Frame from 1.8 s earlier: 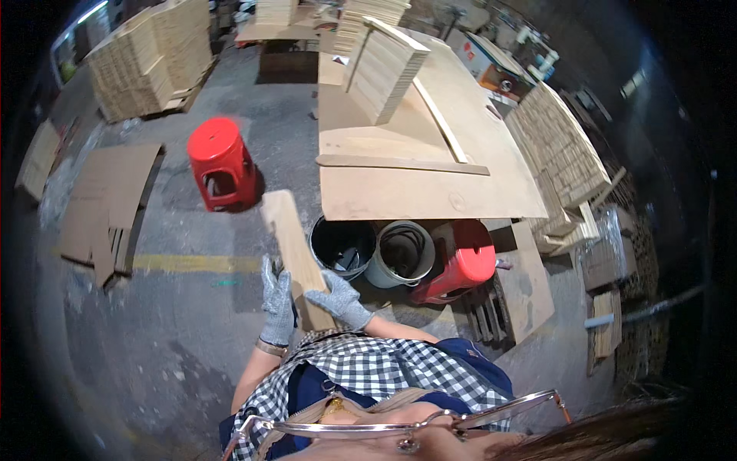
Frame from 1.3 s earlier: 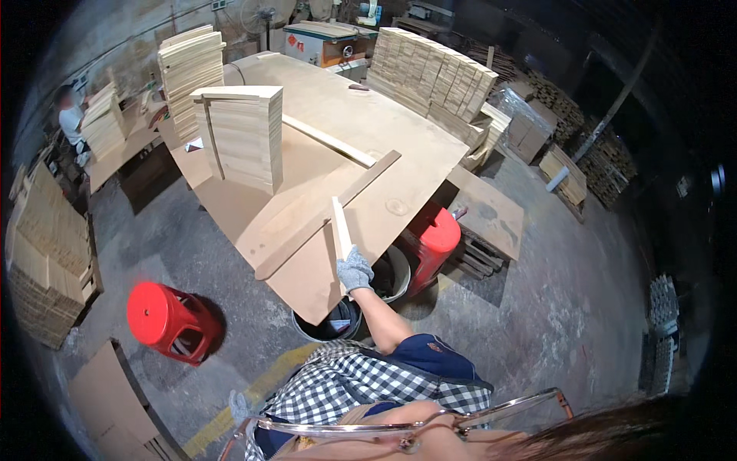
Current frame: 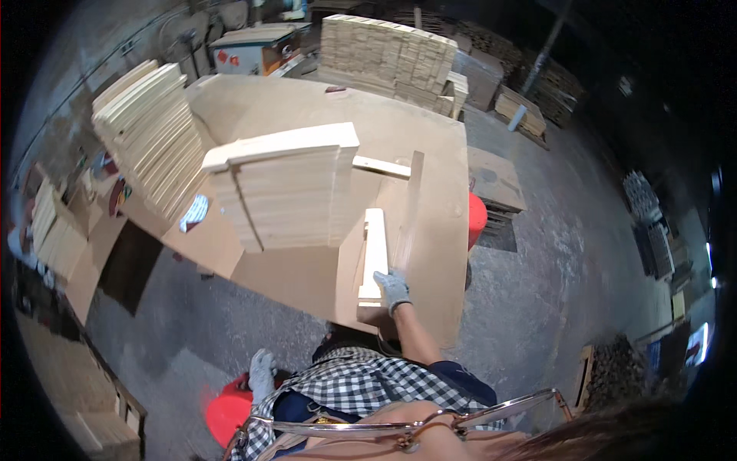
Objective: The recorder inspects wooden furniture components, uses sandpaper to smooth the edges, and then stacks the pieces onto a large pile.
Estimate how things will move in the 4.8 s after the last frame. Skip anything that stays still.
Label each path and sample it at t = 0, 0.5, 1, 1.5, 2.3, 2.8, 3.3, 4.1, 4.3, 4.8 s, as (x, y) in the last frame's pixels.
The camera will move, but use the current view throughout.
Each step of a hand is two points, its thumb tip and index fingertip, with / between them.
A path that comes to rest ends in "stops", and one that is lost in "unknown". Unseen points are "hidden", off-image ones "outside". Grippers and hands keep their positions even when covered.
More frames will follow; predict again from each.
small bundle of notched wooden pieces: (373, 256) (360, 246) stops
bundle of curved notched wooden boards: (282, 150) (282, 150) (282, 150) (282, 150) (287, 155) (288, 152) (281, 148) (278, 158) (281, 157) (304, 152)
left hand: (268, 356)/(264, 350) (270, 315)/(269, 316) (224, 261)/(223, 250) (229, 180)/(222, 158) (244, 185)/(231, 163) (249, 184)/(231, 157) (249, 184)/(232, 157) (276, 219)/(267, 192) (276, 219)/(268, 191) (251, 239)/(260, 238)
right hand: (374, 275)/(375, 272) (367, 279)/(384, 274) (394, 273)/(407, 268) (438, 143)/(433, 135) (395, 149)/(392, 137) (405, 140)/(393, 131) (362, 144)/(371, 107) (345, 177)/(326, 139) (346, 176)/(327, 136) (423, 123)/(427, 114)

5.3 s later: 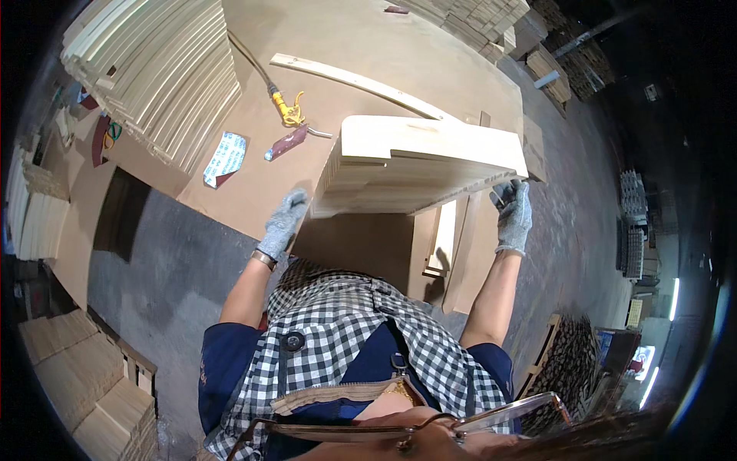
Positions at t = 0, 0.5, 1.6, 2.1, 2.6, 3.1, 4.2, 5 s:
bundle of curved notched wooden boards: (432, 143) (438, 145) (376, 225) (308, 268) (333, 247) (350, 249) stops
left hand: (306, 207)/(304, 197) (328, 143)/(335, 104) (237, 242)/(246, 194) (220, 249)/(239, 243) (255, 224)/(263, 221) (288, 231)/(293, 226) (349, 268)/(351, 229) (351, 247)/(353, 220)
right hand: (524, 186)/(512, 179) (534, 153)/(506, 140) (461, 231)/(455, 207) (360, 278)/(364, 255) (383, 262)/(395, 239) (390, 276)/(411, 241) (345, 287)/(343, 280) (357, 262)/(351, 261)

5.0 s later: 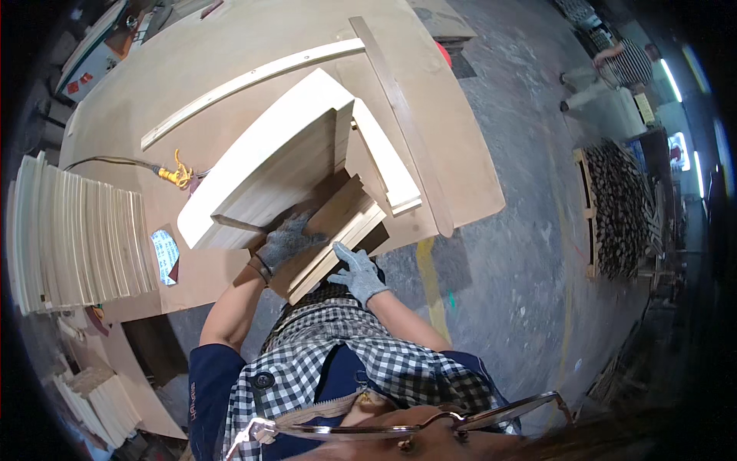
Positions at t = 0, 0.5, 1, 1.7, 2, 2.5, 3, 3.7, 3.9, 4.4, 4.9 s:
bundle of curved notched wooden boards: (329, 236) (349, 217) (341, 220) (369, 209) (366, 205) (365, 197) (368, 221) (358, 207) (354, 203) (368, 233) (367, 200)
left hand: (324, 238)/(313, 208) (340, 223)/(337, 227) (334, 207)/(322, 202) (347, 240)/(336, 189) (351, 233)/(345, 188) (353, 244)/(339, 193) (343, 252)/(347, 232) (346, 267)/(348, 207) (345, 269)/(342, 199) (346, 248)/(362, 218) (354, 215)/(384, 217)
right hand: (340, 249)/(339, 246) (346, 229)/(370, 227) (348, 221)/(379, 221) (356, 240)/(369, 204) (358, 239)/(368, 200) (365, 227)/(376, 197) (384, 241)/(371, 221) (365, 231)/(365, 202) (367, 224)/(367, 191) (400, 217)/(389, 192) (400, 205)/(382, 201)

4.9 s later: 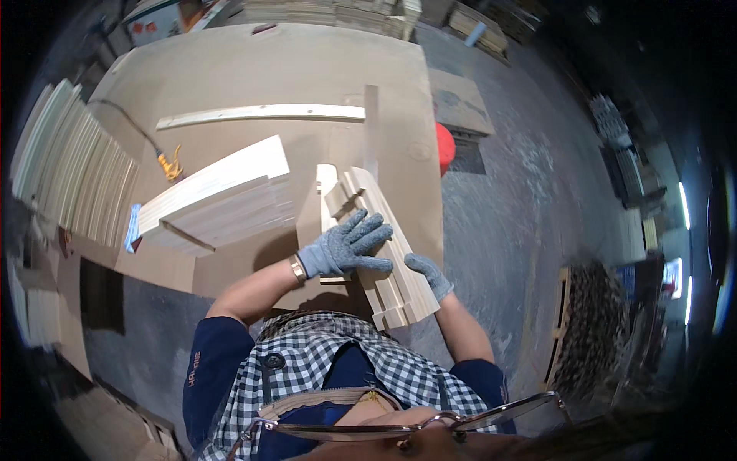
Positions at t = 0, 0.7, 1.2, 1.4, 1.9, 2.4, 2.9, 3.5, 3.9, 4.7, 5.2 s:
bundle of curved notched wooden boards: (378, 248) (343, 217) (346, 224) (348, 228) (353, 230) (357, 230) (392, 237) (445, 236) (453, 240) (455, 233) (455, 233)
left hand: (362, 258)/(392, 263) (352, 228)/(334, 215) (355, 238)/(335, 225) (335, 234)/(331, 230) (337, 233)/(348, 237) (349, 241)/(348, 234) (376, 246)/(379, 240) (428, 240)/(431, 245) (436, 241)/(442, 252) (336, 259)/(346, 253) (357, 302)/(359, 278)
right hand: (405, 259)/(386, 255) (353, 231)/(354, 211) (362, 232)/(360, 222) (386, 210)/(365, 215) (378, 213)/(354, 223) (379, 218)/(361, 224) (417, 236)/(398, 237) (461, 237)/(442, 239) (467, 237)/(450, 235) (489, 261)/(484, 257) (490, 295)/(480, 292)

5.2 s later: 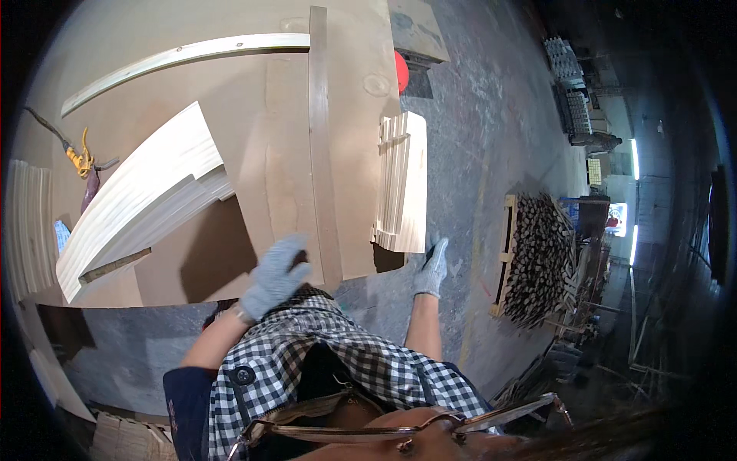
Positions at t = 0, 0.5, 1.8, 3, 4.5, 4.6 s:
bundle of curved notched wooden boards: (140, 196) (140, 196) (140, 196) (140, 196) (191, 178) (194, 180)
left hand: (303, 267)/(301, 239) (373, 243)/(375, 214) (371, 241)/(371, 222) (275, 264)/(266, 248) (131, 248)/(117, 219) (134, 246)/(119, 220)
right hand: (443, 239)/(432, 233) (425, 246)/(409, 234) (423, 245)/(413, 236) (427, 226)/(433, 208) (287, 91)/(276, 104) (290, 93)/(277, 104)

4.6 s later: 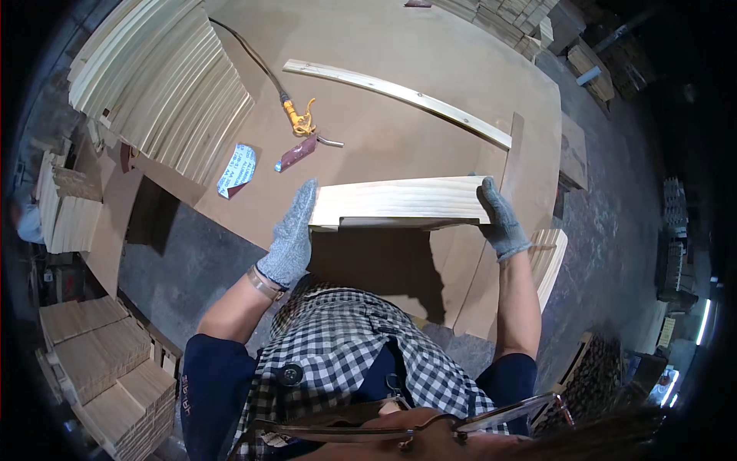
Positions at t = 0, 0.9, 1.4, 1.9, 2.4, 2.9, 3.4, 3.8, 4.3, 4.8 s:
bundle of curved notched wooden boards: (398, 203) (425, 274) (422, 270) (441, 275) (440, 274) (444, 287) (454, 288) (453, 287) (449, 287) (466, 298)
left hand: (315, 215)/(311, 187) (363, 272)/(356, 250) (367, 304)/(371, 269) (404, 285)/(408, 250) (423, 251)/(409, 223) (425, 275)/(412, 253) (436, 284)/(423, 257) (436, 278)/(428, 254) (425, 286)/(422, 256) (421, 309)/(419, 275)
right hand: (489, 180)/(471, 179) (471, 281)/(473, 253) (448, 292)/(473, 261) (432, 309)/(458, 305) (409, 298)/(414, 302) (410, 295)/(412, 296) (438, 285)/(455, 279) (444, 288)/(450, 289) (435, 289)/(442, 289) (428, 312)/(444, 313)

